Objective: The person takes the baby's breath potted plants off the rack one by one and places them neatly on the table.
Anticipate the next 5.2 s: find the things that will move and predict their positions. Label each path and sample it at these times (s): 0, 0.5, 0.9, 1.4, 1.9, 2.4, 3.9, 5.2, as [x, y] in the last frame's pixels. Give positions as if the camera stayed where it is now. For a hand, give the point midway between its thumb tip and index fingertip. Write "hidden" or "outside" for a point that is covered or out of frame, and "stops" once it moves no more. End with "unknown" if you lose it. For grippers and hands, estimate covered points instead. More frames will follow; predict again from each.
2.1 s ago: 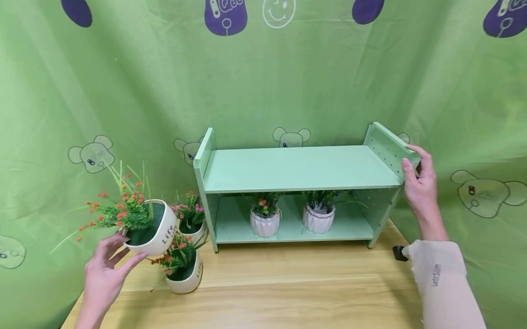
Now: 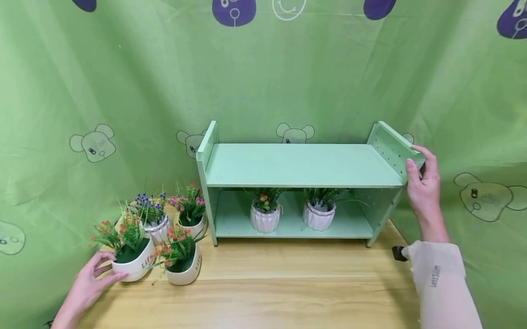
left hand: [136, 264] [138, 262] [137, 264] [122, 252] [158, 206] [213, 158] [222, 157] [222, 157]
right hand: [421, 155] [422, 155] [421, 155] [422, 155] [422, 154] [422, 155] [383, 176] [283, 212]

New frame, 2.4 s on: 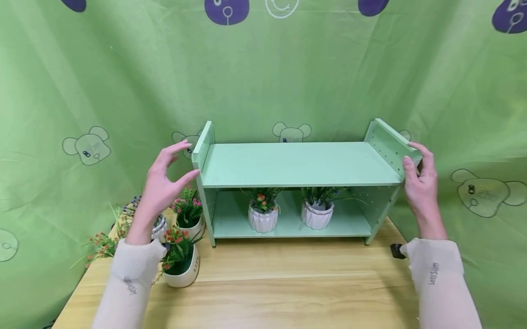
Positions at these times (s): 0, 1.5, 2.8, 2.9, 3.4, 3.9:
orange flowers in white ribbed pot: [263, 212] [263, 212] [263, 212] [263, 213] [262, 214] [257, 223]
right hand: [418, 152] [380, 174] [281, 212] [281, 212] [278, 216] [274, 226]

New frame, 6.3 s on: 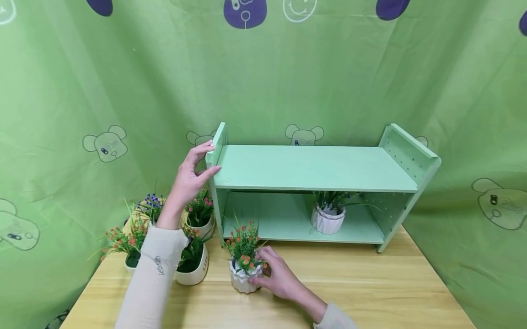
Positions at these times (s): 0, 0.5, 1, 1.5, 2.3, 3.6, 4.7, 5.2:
purple flowers in white ribbed pot: [329, 214] [329, 214] [329, 214] [329, 214] [329, 214] [323, 218] [307, 246] [301, 255]
right hand: [264, 270] [265, 272] [263, 269] [297, 236] [342, 217] [339, 228] [326, 261] [320, 269]

